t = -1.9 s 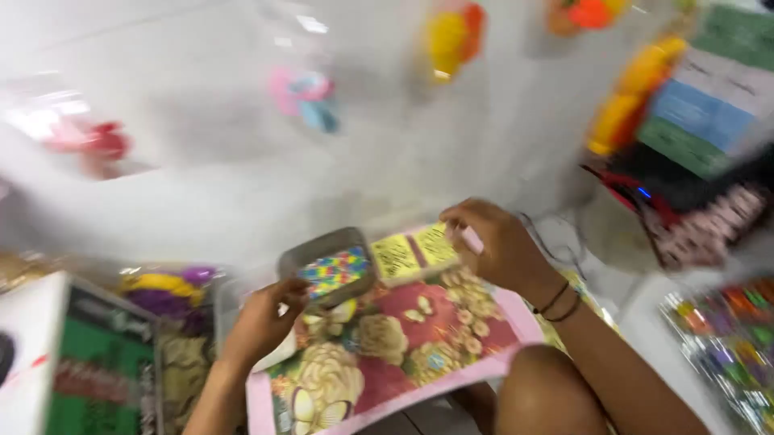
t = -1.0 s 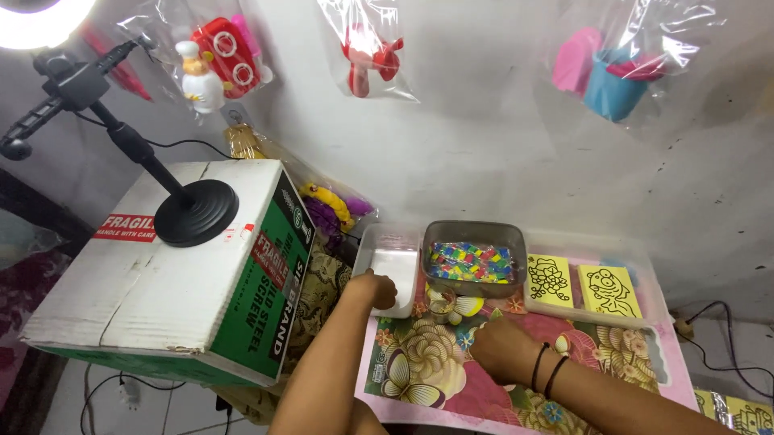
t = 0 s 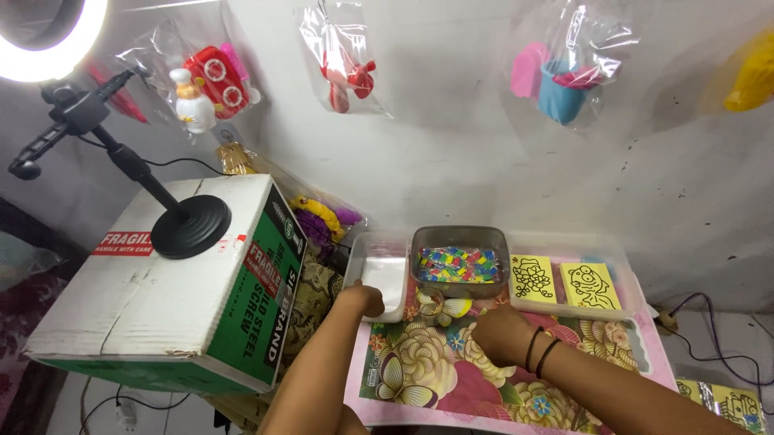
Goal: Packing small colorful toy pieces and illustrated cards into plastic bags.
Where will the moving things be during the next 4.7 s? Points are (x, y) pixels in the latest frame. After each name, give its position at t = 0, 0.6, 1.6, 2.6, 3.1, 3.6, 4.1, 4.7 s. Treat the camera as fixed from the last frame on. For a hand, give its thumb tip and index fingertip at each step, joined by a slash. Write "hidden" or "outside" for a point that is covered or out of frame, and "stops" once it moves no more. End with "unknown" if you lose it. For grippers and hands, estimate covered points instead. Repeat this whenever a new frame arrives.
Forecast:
clear plastic bag: hidden (360, 239) (485, 271) (472, 291) (476, 292) (476, 288) (471, 299) (481, 283)
left hand: (373, 302)/(370, 297) (379, 263)/(372, 266) (461, 315)/(470, 296) (462, 273)/(461, 271) (460, 264)/(467, 271) (473, 282)/(468, 283) (471, 293)/(466, 291) (478, 275)/(467, 275)
right hand: (496, 342)/(500, 343) (500, 330)/(502, 325) (500, 283)/(493, 279) (497, 295)/(487, 286) (496, 285)/(499, 286) (498, 277)/(505, 253) (505, 275)/(495, 291) (571, 234)/(538, 244)

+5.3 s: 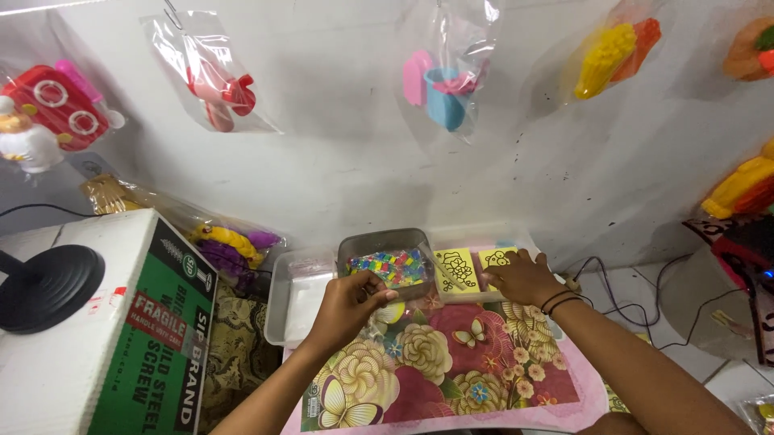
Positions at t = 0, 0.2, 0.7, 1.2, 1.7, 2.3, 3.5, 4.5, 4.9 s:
clear plastic bag: (394, 308) (391, 309) (374, 312) (374, 309) (369, 311) (370, 315) (393, 319) (384, 316) (384, 316)
yellow fish illustration card: (499, 261) (499, 261) (489, 276) (487, 284) (418, 290) (403, 274) (393, 324) (413, 278) (411, 276)
left hand: (392, 296)/(384, 296) (385, 299)/(376, 299) (366, 305)/(359, 307) (358, 305)/(352, 308) (357, 305)/(350, 306) (361, 300)/(354, 303) (388, 305)/(385, 308) (383, 301)/(373, 307) (381, 300)/(373, 307)
right hand: (488, 275)/(490, 273) (491, 277)/(489, 276) (507, 268)/(497, 252) (516, 242)/(508, 236) (474, 245)/(467, 219) (470, 251)/(470, 234) (462, 285)/(453, 268) (475, 258)/(472, 241) (473, 259)/(471, 243)

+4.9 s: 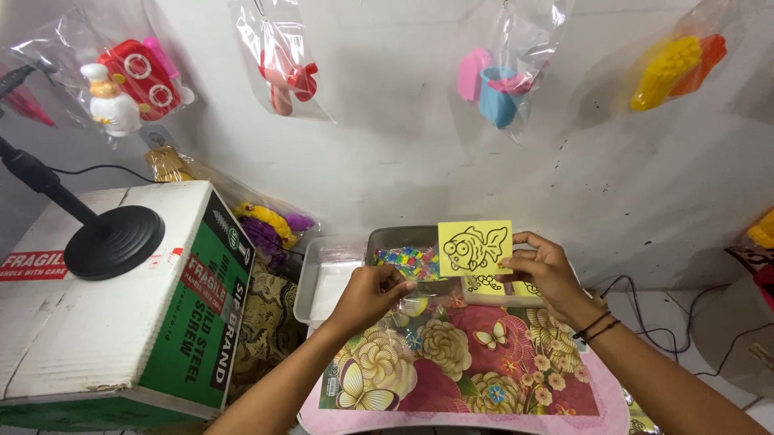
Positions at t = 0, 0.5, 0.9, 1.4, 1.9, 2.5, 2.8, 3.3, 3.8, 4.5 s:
clear plastic bag: (414, 304) (409, 307) (419, 309) (427, 306) (422, 307) (424, 311) (421, 307) (419, 304) (415, 289) (376, 272)
yellow fish illustration card: (475, 248) (471, 262) (454, 281) (436, 299) (418, 311) (421, 314) (417, 310) (417, 309) (410, 295) (372, 278)
left hand: (412, 289)/(403, 295) (407, 281)/(400, 291) (415, 294)/(414, 296) (415, 295)/(412, 293) (418, 295)/(413, 293) (423, 297)/(417, 292) (416, 292)/(410, 286) (415, 285)/(415, 284) (406, 296)/(408, 267) (366, 277)/(369, 252)
right hand: (506, 262)/(505, 246) (502, 267)/(498, 252) (486, 280)/(480, 250) (479, 267)/(462, 266) (465, 271)/(443, 281) (455, 285)/(453, 302) (471, 272)/(468, 288) (457, 289)/(441, 278) (459, 270)/(451, 270) (499, 285)/(501, 273)

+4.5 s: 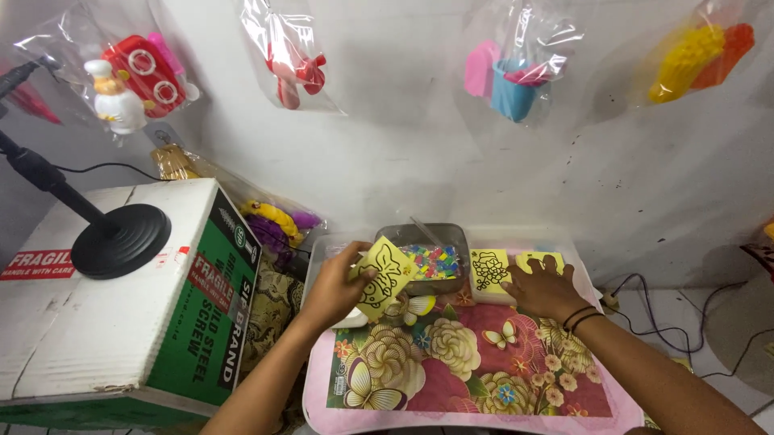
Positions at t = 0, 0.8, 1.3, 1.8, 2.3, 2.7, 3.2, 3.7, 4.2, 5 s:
clear plastic bag: (387, 271) (353, 277) (339, 284) (358, 280) (380, 286) (402, 298) (422, 318) (428, 318) stops
yellow fish illustration card: (382, 277) (350, 284) (336, 290) (354, 285) (377, 291) (399, 303) (420, 321) (425, 321) (424, 325) (427, 328)
small packet of colorful pieces: hidden hidden (417, 264) (413, 269) (442, 251) (458, 258) (455, 284) (454, 290) (441, 311) (433, 308)
left hand: (377, 275)/(379, 250) (345, 285)/(344, 260) (331, 289)/(331, 265) (348, 287)/(351, 260) (374, 285)/(376, 265) (395, 291)/(397, 275) (419, 305)/(423, 299) (423, 306)/(426, 299) (426, 312)/(429, 307) (425, 315)/(430, 300)
right hand: (510, 284)/(511, 272) (423, 290)/(433, 278) (431, 294)/(420, 276) (432, 288)/(427, 282) (450, 253)/(442, 231) (467, 257)/(465, 242) (471, 280)/(469, 271) (470, 285)/(472, 274) (451, 305)/(463, 292) (445, 299)/(444, 298)

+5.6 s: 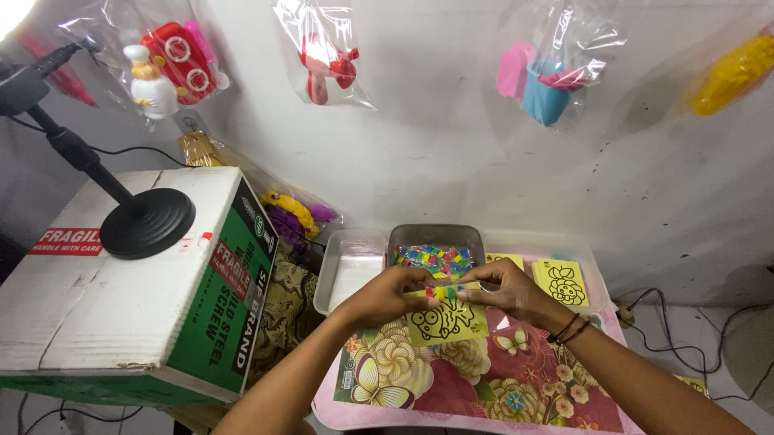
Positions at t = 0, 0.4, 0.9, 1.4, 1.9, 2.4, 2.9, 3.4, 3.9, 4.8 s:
clear plastic bag: (445, 314) (450, 311) (452, 312) (431, 267) (414, 246) (417, 256) (416, 256) (410, 254) (419, 255) (437, 261)
yellow fish illustration card: (445, 317) (450, 313) (452, 315) (427, 271) (410, 250) (415, 260) (415, 259) (408, 257) (416, 258) (434, 264)
small packet of colorful pieces: (440, 294) (435, 292) (435, 294) (409, 254) (385, 239) (395, 247) (393, 246) (386, 245) (393, 246) (412, 251)
left hand: (434, 306)/(437, 297) (434, 307)/(436, 296) (439, 311)/(440, 295) (412, 268)/(415, 260) (393, 247)/(394, 237) (401, 257)/(400, 249) (399, 257)/(397, 251) (393, 255)/(393, 247) (400, 254)/(400, 247) (419, 262)/(417, 254)
right hand: (462, 296)/(457, 293) (456, 295)/(454, 290) (455, 297)/(458, 294) (474, 250)/(469, 255) (441, 311)/(444, 304) (429, 318)/(418, 300) (422, 304)/(429, 300) (447, 293)/(442, 289) (471, 328)/(471, 324) (491, 328)/(488, 331)

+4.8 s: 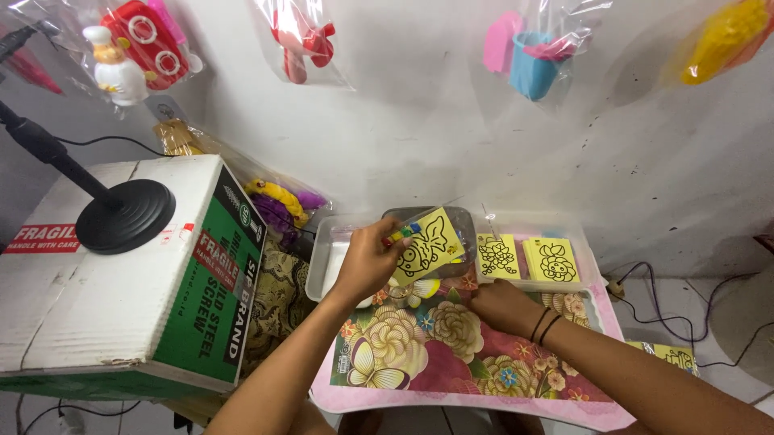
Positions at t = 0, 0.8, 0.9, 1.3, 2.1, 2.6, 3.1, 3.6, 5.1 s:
clear plastic bag: (428, 242) (425, 249) (423, 248) (425, 254) (425, 266) (450, 289) (461, 307) stops
yellow fish illustration card: (426, 245) (423, 253) (421, 251) (423, 258) (421, 270) (448, 293) (460, 312) stops
small packet of colorful pieces: (403, 233) (403, 239) (401, 237) (402, 241) (399, 249) (427, 270) (439, 291) stops
left hand: (410, 243)/(408, 236) (409, 251)/(409, 242) (406, 250)/(406, 240) (409, 255)/(408, 242) (404, 263)/(407, 250) (431, 282)/(435, 273) (450, 307)/(447, 297) (443, 304)/(448, 291) (442, 301)/(446, 289)
right hand: (486, 308)/(483, 311) (462, 315)/(464, 314) (470, 318)/(473, 315) (470, 316)/(477, 311) (498, 241)/(496, 232) (484, 273)/(482, 262) (475, 302)/(471, 296) (487, 293)/(483, 288) (494, 292)/(503, 292)

